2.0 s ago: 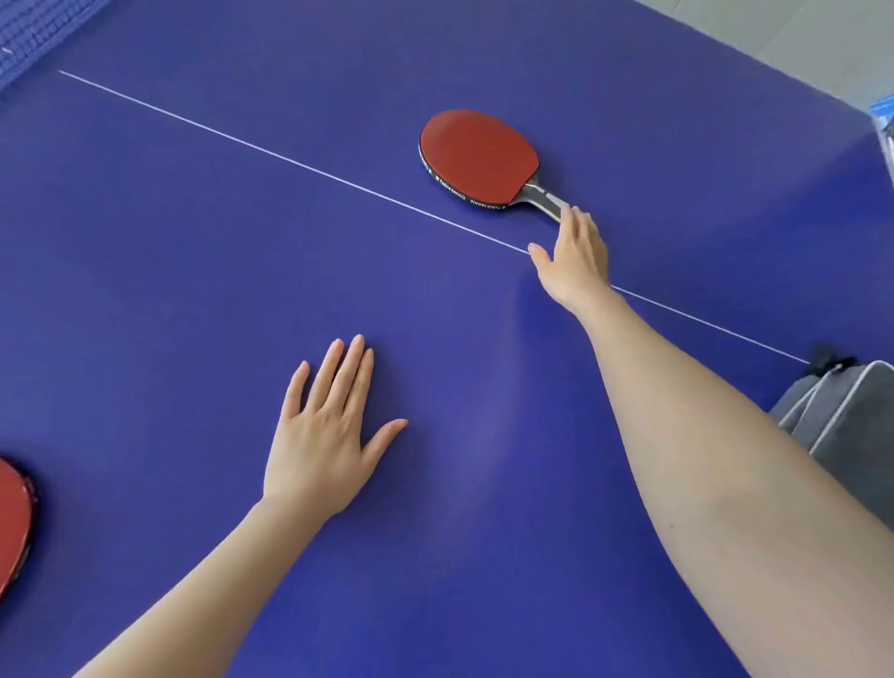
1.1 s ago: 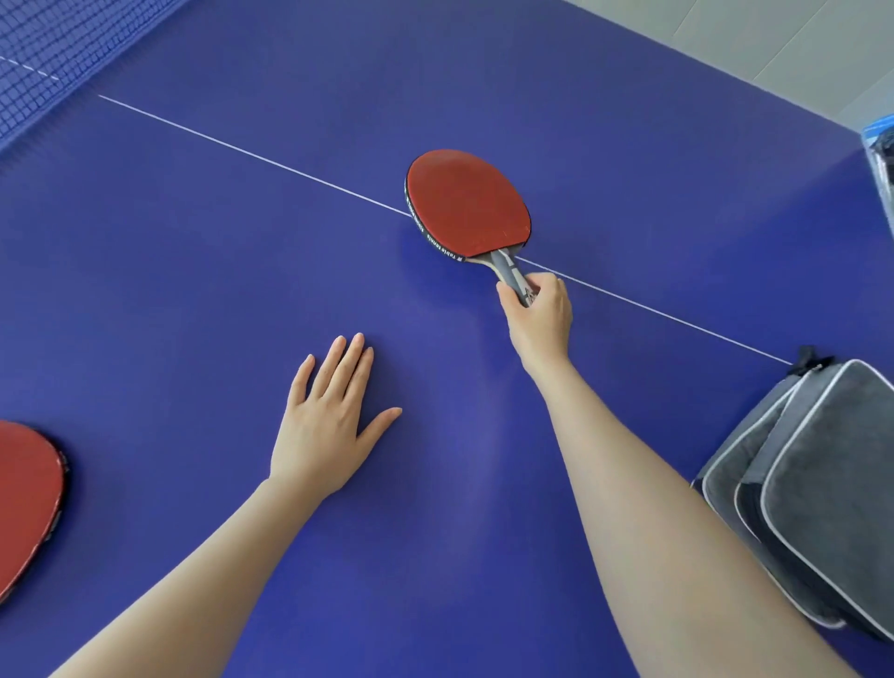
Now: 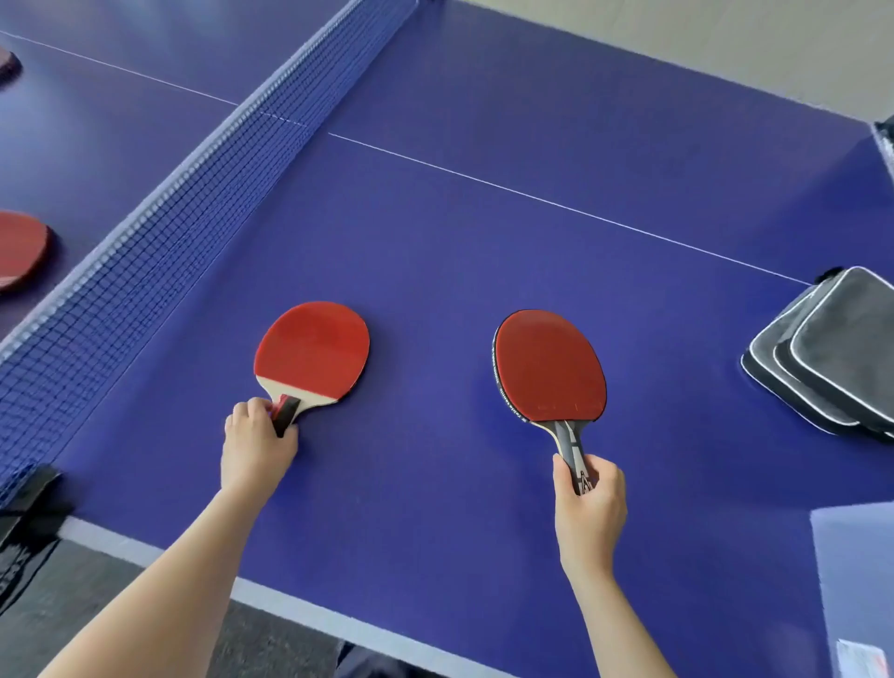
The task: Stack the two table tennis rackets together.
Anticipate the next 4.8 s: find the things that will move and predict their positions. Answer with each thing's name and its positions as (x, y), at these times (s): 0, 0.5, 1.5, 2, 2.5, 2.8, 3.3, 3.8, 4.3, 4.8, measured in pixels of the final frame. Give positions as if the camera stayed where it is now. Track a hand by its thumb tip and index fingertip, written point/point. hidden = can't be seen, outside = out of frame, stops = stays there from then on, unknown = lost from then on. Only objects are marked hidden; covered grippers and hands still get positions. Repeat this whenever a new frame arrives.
red table tennis racket with gray handle: (553, 380) (518, 434) (500, 463) (497, 461) (496, 470) (429, 442) (242, 400) (228, 402) stops
red table tennis racket with red-and-black handle: (309, 365) (359, 374) (491, 458) (487, 456) (482, 466) (418, 438) (235, 401) (217, 403) (213, 402) (211, 393)
left hand: (291, 429)/(271, 419) (344, 457)/(322, 463) (497, 538)/(470, 548) (499, 548)/(476, 555) (465, 566)/(458, 571) (400, 545)/(399, 541) (181, 492)/(161, 495) (164, 483)/(136, 483) (165, 485)/(156, 468) (165, 478)/(134, 433)
right hand: (560, 458)/(573, 464) (512, 512)/(522, 525) (518, 547)/(485, 551) (521, 544)/(498, 551) (530, 476)/(552, 463) (463, 445)/(495, 426) (252, 399)/(297, 386) (236, 398)/(280, 393) (235, 401)/(277, 397) (241, 406)/(291, 392)

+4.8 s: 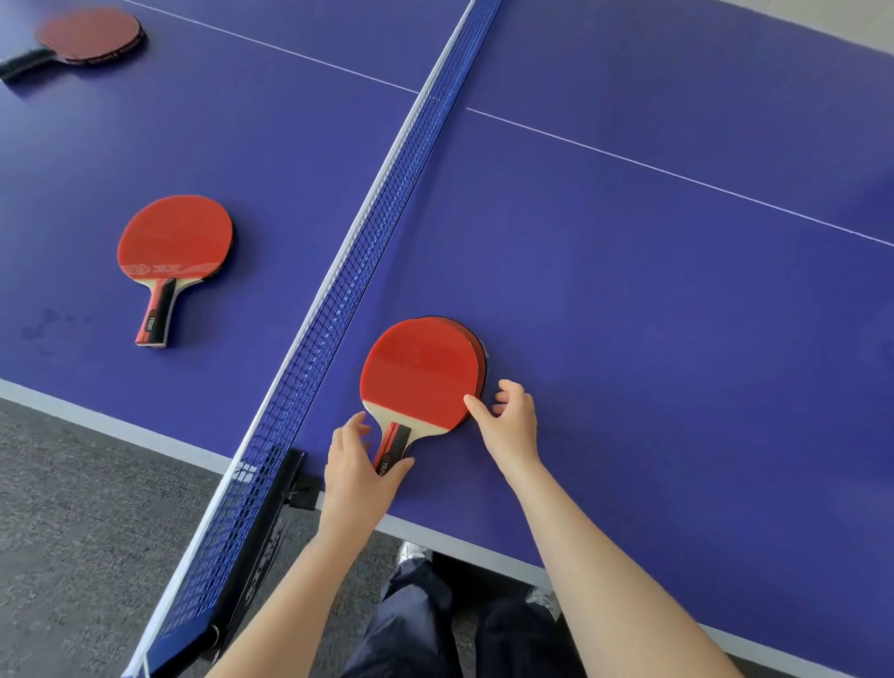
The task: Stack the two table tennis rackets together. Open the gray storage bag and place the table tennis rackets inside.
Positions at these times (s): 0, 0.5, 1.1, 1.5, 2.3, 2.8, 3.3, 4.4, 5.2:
left hand: (409, 461)/(368, 418) (507, 417)/(487, 347) (823, 471)/(808, 372) outside outside outside outside outside outside
right hand: (469, 393)/(499, 378) (550, 411)/(576, 369) (883, 512)/outside outside outside outside outside outside outside

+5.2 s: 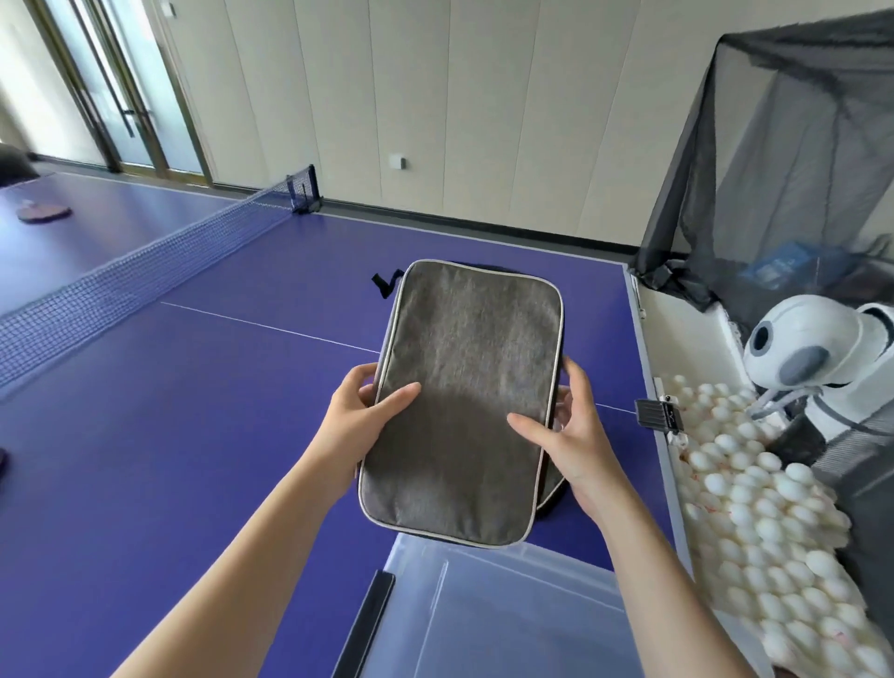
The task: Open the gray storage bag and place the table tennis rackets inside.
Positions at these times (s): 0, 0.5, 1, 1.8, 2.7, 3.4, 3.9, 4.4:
gray zippered storage bag with white piping: (462, 401) (269, 466) outside outside outside (25, 369) (38, 383) (44, 389)
left hand: (417, 384)/(399, 374) (185, 483)/(168, 456) outside outside outside outside (18, 383)/(4, 391) (7, 389)/outside
right hand: (508, 421)/(545, 359) (330, 469)/(366, 393) outside (20, 362)/(15, 361) (60, 358)/(48, 354) outside outside outside

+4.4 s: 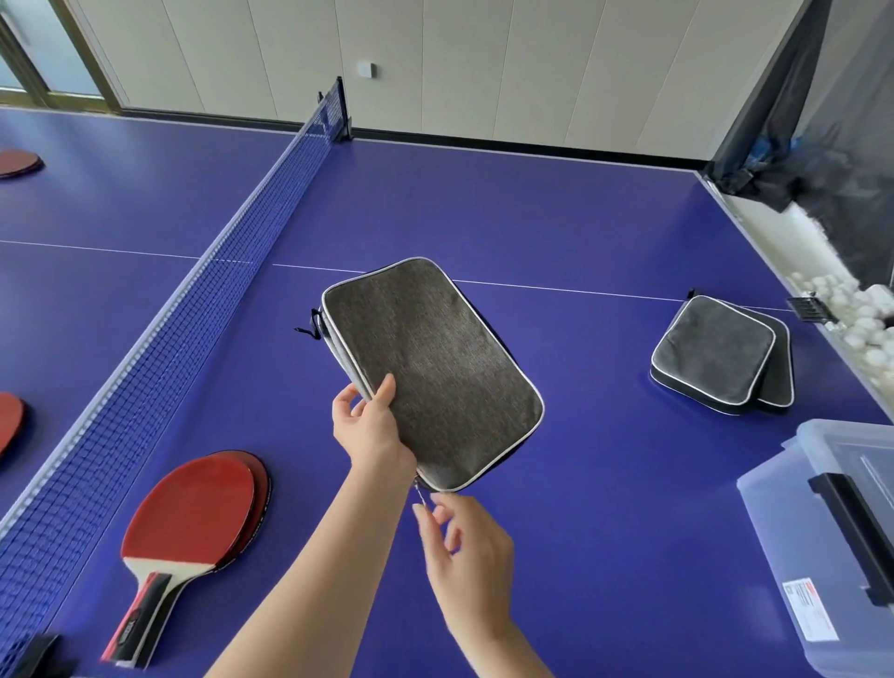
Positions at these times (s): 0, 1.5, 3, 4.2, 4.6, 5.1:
red table tennis racket with gray handle: (201, 526) (201, 526) (201, 526) (201, 526) (208, 521) (229, 501)
red table tennis racket with red-and-black handle: (184, 524) (184, 524) (184, 524) (184, 524) (199, 526) (222, 505)
gray zippered storage bag with white piping: (432, 373) (489, 466) (482, 520) stops
left hand: (396, 380)/(373, 384) (426, 452)/(416, 415) (365, 512)/(336, 492) (165, 512)/(141, 497) (180, 514)/(156, 494) (207, 492)/(181, 472)
right hand: (426, 501)/(431, 505) (564, 464)/(557, 457) (590, 515)/(612, 496) (219, 523)/(268, 496) (223, 522)/(272, 500) (255, 498)/(300, 476)

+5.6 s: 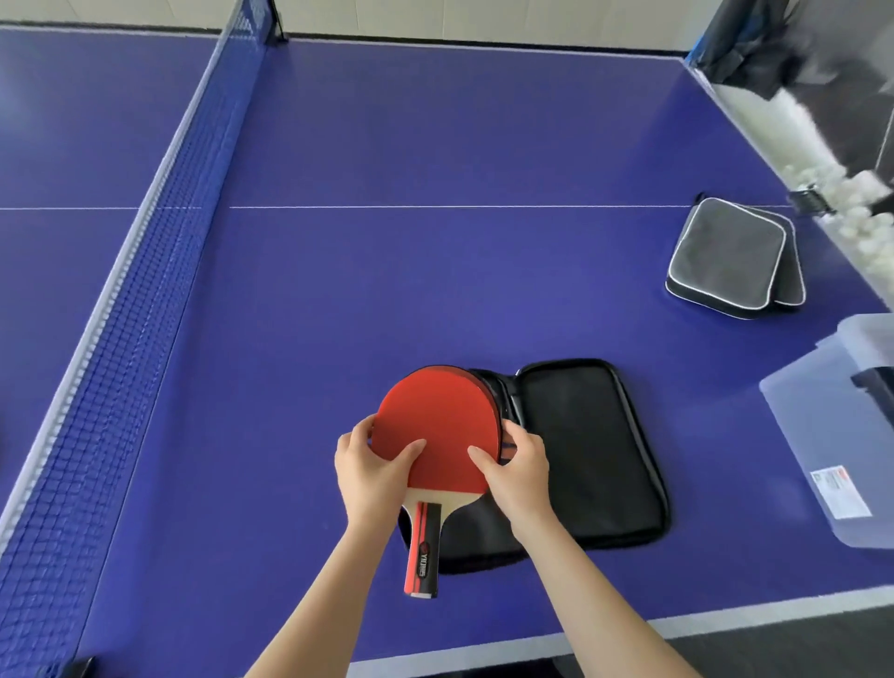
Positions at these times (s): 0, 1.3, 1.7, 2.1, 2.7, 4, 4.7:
red table tennis racket with gray handle: (440, 442) (583, 422) (583, 427) (583, 427) (583, 427) hidden hidden
red table tennis racket with red-and-black handle: (434, 446) (580, 420) (583, 421) (583, 421) (583, 421) hidden hidden
gray zippered storage bag with white piping: (534, 464) (534, 464) (534, 464) (534, 464) (554, 450) (569, 458) (581, 455)
left hand: (420, 434)/(377, 411) (572, 410)/(522, 405) (535, 416)/(486, 408) (413, 477)/(383, 485) (532, 488)/(518, 450) (565, 423)/(529, 430) (592, 420)/(559, 420)
right hand: (471, 444)/(500, 416) (611, 409)/(621, 393) (625, 411)/(635, 401) (642, 446)/(650, 432) (599, 432)/(591, 416) (643, 435)/(642, 419) (657, 430)/(646, 410)

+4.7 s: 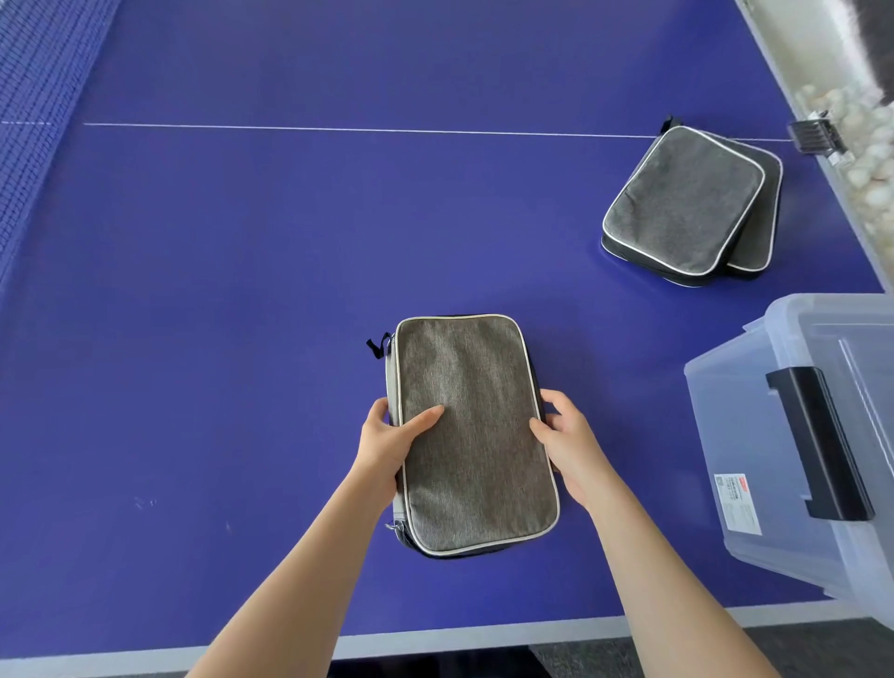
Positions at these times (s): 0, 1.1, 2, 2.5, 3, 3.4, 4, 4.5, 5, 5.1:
gray zippered storage bag with white piping: (472, 433) (346, 270) (319, 246) (307, 226) (320, 303) (341, 395) (335, 407) (331, 400) stops
left hand: (443, 408)/(417, 403) (290, 272)/(271, 299) (254, 242)/(232, 270) (246, 225)/(209, 248) (270, 319)/(243, 330) (299, 403)/(279, 411) (321, 445)/(254, 425) (397, 521)/(398, 431) (385, 518)/(399, 431) (382, 520)/(399, 432)
right hand: (534, 420)/(526, 395) (342, 421)/(382, 434) (421, 377)/(428, 393) (443, 315)/(449, 335) (430, 393)/(441, 410) (417, 491)/(430, 504) (403, 508)/(413, 519) (405, 505)/(415, 511) (421, 490)/(432, 499) (433, 475)/(445, 488)

